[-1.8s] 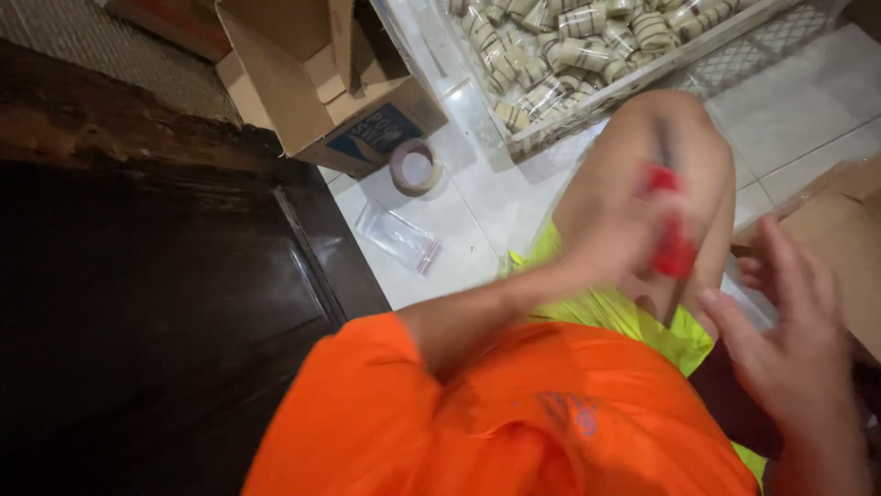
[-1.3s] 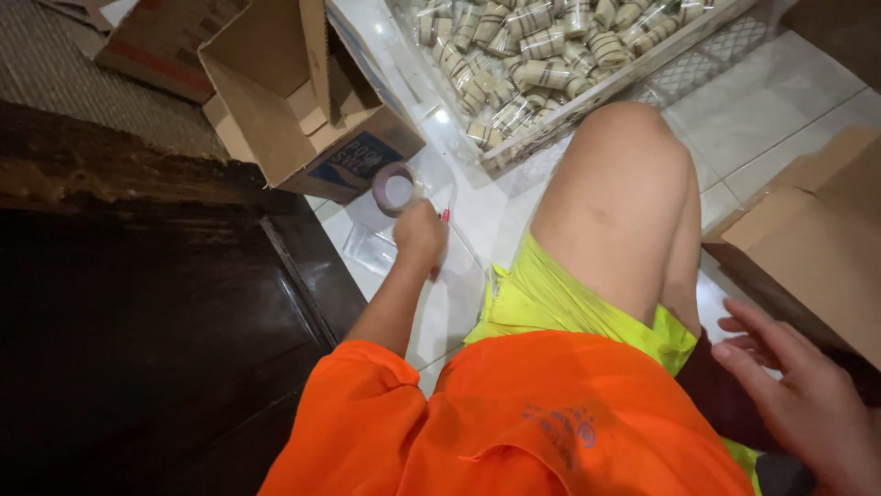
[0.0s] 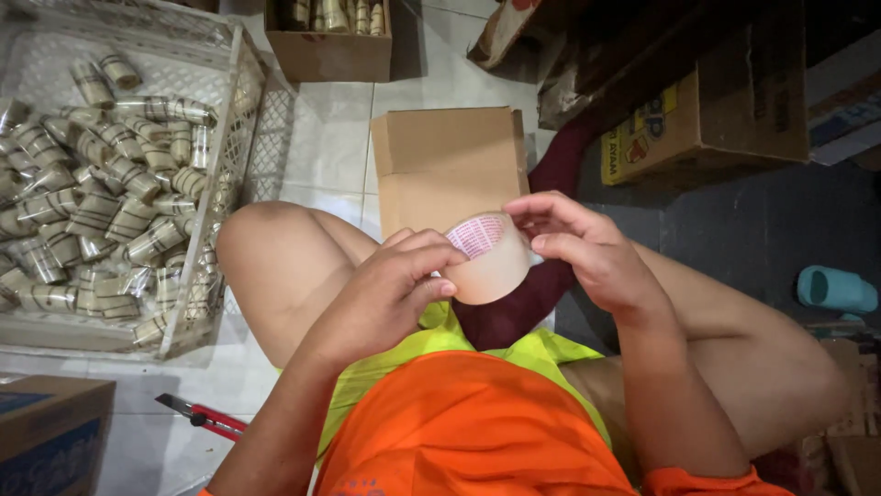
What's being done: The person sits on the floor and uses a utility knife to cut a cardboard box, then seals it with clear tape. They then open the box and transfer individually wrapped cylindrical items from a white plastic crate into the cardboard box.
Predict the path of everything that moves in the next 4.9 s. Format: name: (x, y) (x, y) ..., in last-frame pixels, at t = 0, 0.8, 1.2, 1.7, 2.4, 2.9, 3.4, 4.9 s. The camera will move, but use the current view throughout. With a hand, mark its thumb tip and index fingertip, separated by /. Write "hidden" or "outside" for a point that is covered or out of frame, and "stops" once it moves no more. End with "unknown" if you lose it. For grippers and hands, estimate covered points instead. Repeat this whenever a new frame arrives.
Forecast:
roll of clear tape: (485, 258) (472, 251) (466, 252) (475, 245) (467, 240) (443, 246) (440, 229) (415, 163)
left hand: (458, 287)/(462, 284) (443, 280)/(455, 276) (432, 280)/(447, 278) (446, 277)/(452, 277) (441, 273)/(452, 274) (492, 282)/(448, 210) (439, 200)/(434, 195) (373, 166)/(373, 179)
right hand: (534, 247)/(510, 210) (519, 236)/(515, 230) (519, 233)/(512, 228) (527, 217)/(530, 223) (511, 216)/(513, 201) (494, 224)/(489, 242) (460, 263)/(462, 206) (382, 175)/(414, 160)

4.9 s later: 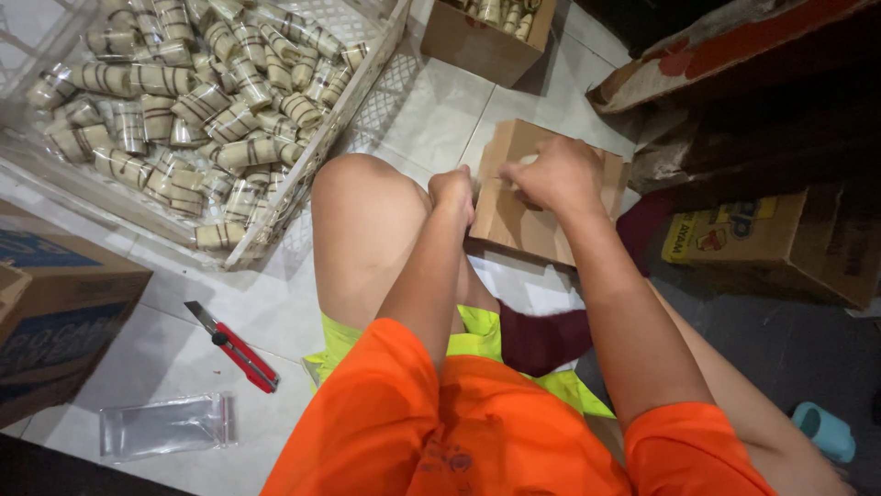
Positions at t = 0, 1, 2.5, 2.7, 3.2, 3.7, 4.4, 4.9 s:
roll of clear tape: (537, 182) (537, 178) (694, 199) (666, 212) (660, 214) (664, 222) stops
small plain cardboard box: (548, 196) (556, 197) (572, 201) (581, 198) (562, 198) stops
left hand: (473, 165)/(463, 176) (480, 171)/(471, 149) (536, 211)/(529, 119) (563, 243)/(548, 128) (611, 265)/(654, 163) (602, 255)/(643, 161) (629, 262)/(638, 193) (630, 260)/(633, 192)
right hand: (500, 181)/(529, 177) (515, 163)/(534, 174) (662, 190)/(707, 195) (650, 198)/(668, 206) (642, 206)/(663, 213) (635, 214)/(659, 212) (637, 222)/(656, 225) (634, 220)/(653, 224)

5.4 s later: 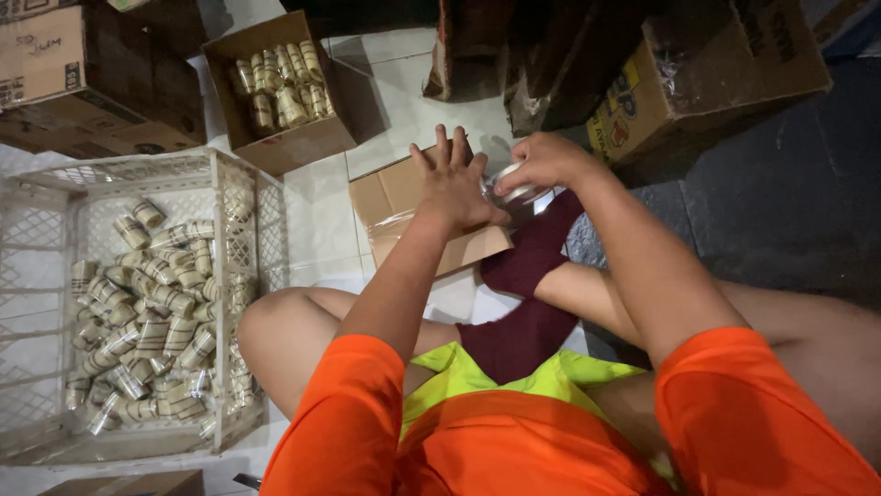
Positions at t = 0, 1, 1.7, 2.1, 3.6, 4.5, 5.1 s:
roll of clear tape: (516, 183) (499, 195) (485, 209) (440, 275) (427, 292) (428, 286) (431, 301)
small plain cardboard box: (429, 214) (431, 212) (424, 191) (420, 186) (430, 194) stops
left hand: (512, 221)/(483, 161) (452, 312)/(416, 300) (379, 257)/(339, 202) (336, 209)/(329, 155) (408, 175)/(402, 140) (423, 142)/(395, 117) (399, 362)/(402, 340)
right hand: (498, 194)/(522, 182) (490, 197)/(451, 134) (473, 207)/(466, 147) (436, 247)/(481, 193) (433, 274)/(486, 225) (446, 271)/(480, 226) (459, 262)/(483, 217)

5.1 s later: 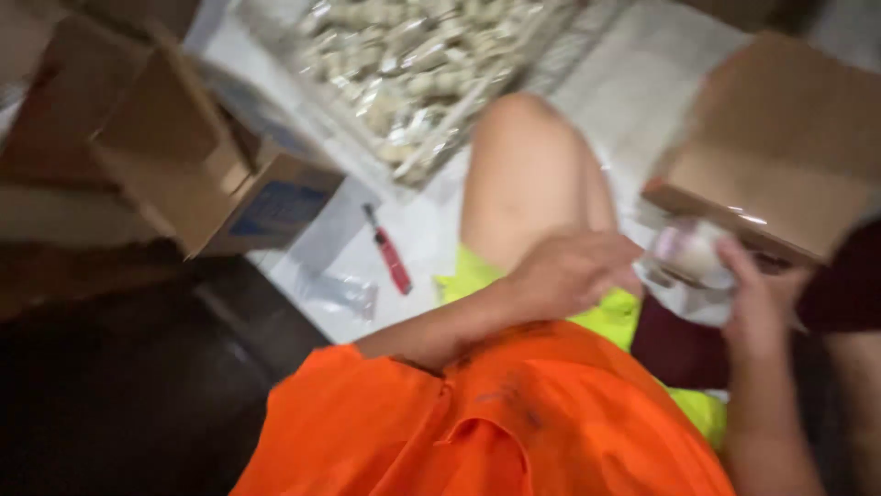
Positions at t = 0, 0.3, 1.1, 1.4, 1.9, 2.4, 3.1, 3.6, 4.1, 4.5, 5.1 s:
red utility knife: (390, 254) (385, 255) (639, 283) (749, 355) (788, 256) (778, 254) (766, 289) (737, 284) (752, 305) (737, 293) (716, 278)
roll of clear tape: (692, 252) (690, 250) (716, 254) (716, 254) (682, 261) (680, 276) (688, 272) (687, 269) (678, 270) (709, 263) (852, 123)
left hand: (622, 272)/(646, 258) (398, 230)/(367, 229) (644, 276)/(641, 235) (759, 348)/(761, 301) (706, 249)/(667, 216) (722, 256)/(709, 268) (709, 247)/(709, 247) (716, 248)/(712, 248) (697, 234)/(685, 251) (727, 246)/(720, 229) (680, 64)/(644, 111)
right hand: (722, 241)/(803, 229) (731, 228)/(781, 220) (749, 267)/(770, 282) (743, 297)/(724, 297) (711, 233)/(796, 222) (726, 232)/(804, 204) (728, 265)/(731, 273) (712, 261)/(722, 257) (704, 233)/(688, 217) (729, 274)/(716, 241) (791, 103)/(843, 111)

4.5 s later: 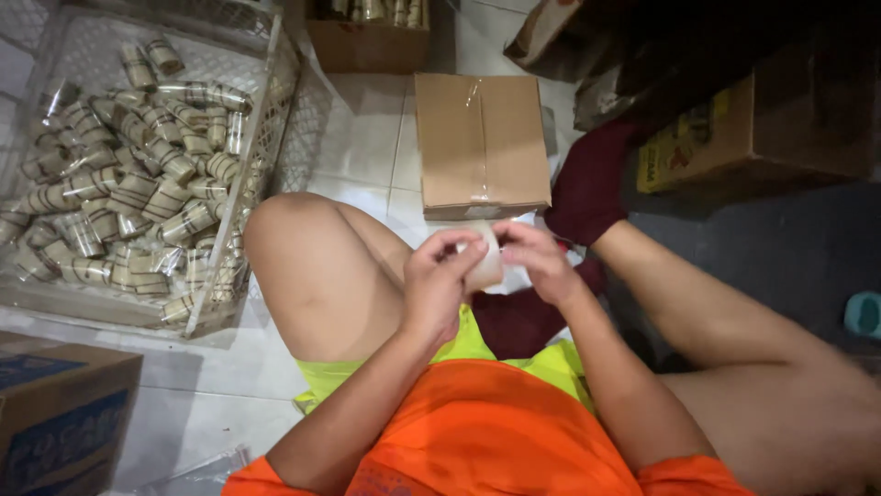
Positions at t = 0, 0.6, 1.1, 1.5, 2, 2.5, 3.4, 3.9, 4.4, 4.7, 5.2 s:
roll of clear tape: (478, 259) (489, 126) (480, 122) (472, 131) (479, 135) (490, 132) (480, 147) (503, 224) (514, 218) (507, 226) (496, 219)
small plain cardboard box: (483, 145) (483, 145) (483, 145) (479, 150) (471, 152) (476, 156) (439, 143) (452, 143) (449, 139) stops
left hand: (482, 240)/(473, 229) (377, 128)/(384, 166) (402, 150)/(402, 159) (417, 155)/(429, 175) (407, 151)/(374, 127) (567, 230)/(557, 223) (466, 229)/(441, 152) (463, 228)/(440, 151) (486, 213)/(436, 149) (482, 210)/(438, 148) (456, 206)/(438, 131)
right hand: (506, 253)/(487, 233) (457, 125)/(490, 115) (454, 122)/(496, 109) (444, 131)/(487, 118) (452, 138)/(493, 123) (448, 129)/(485, 128) (469, 137)/(484, 157) (492, 212)/(501, 220) (498, 209)/(510, 219) (492, 211)/(502, 218) (474, 204)/(493, 200)

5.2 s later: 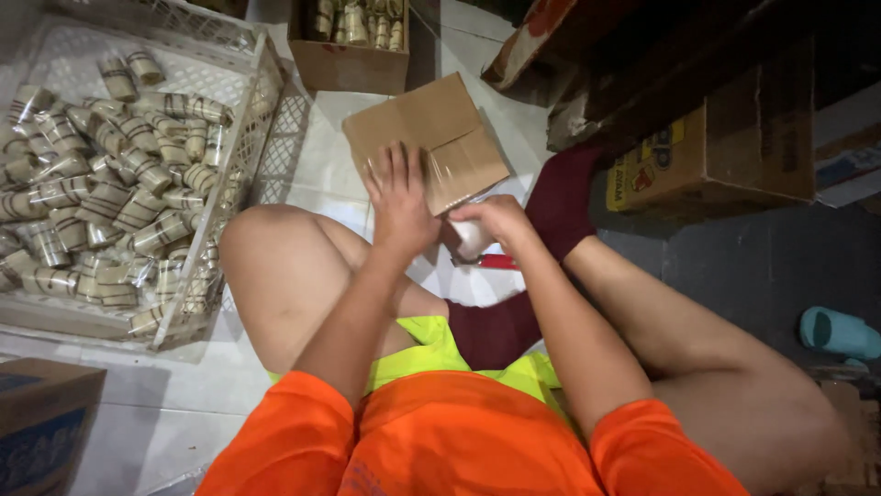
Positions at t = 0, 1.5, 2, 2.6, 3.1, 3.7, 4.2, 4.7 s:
red utility knife: (491, 260) (505, 267) (489, 215) (483, 214) (478, 217) (473, 207) (485, 221) (501, 269)
roll of clear tape: (469, 231) (449, 249) (446, 247) (449, 244) (450, 248) (453, 258) (452, 253) (454, 267)
left hand: (431, 218)/(413, 145) (462, 221)/(450, 219) (464, 223)/(450, 221) (457, 220)/(446, 219) (452, 219)/(444, 221) (458, 227)/(452, 229) (459, 223)/(456, 224) (465, 235)/(463, 235)
right hand: (449, 216)/(468, 213) (501, 279)/(499, 263) (479, 223)/(478, 214) (475, 221)/(475, 212) (457, 230)/(468, 212) (451, 210)/(479, 194) (463, 224)/(473, 227) (476, 228)/(460, 216)

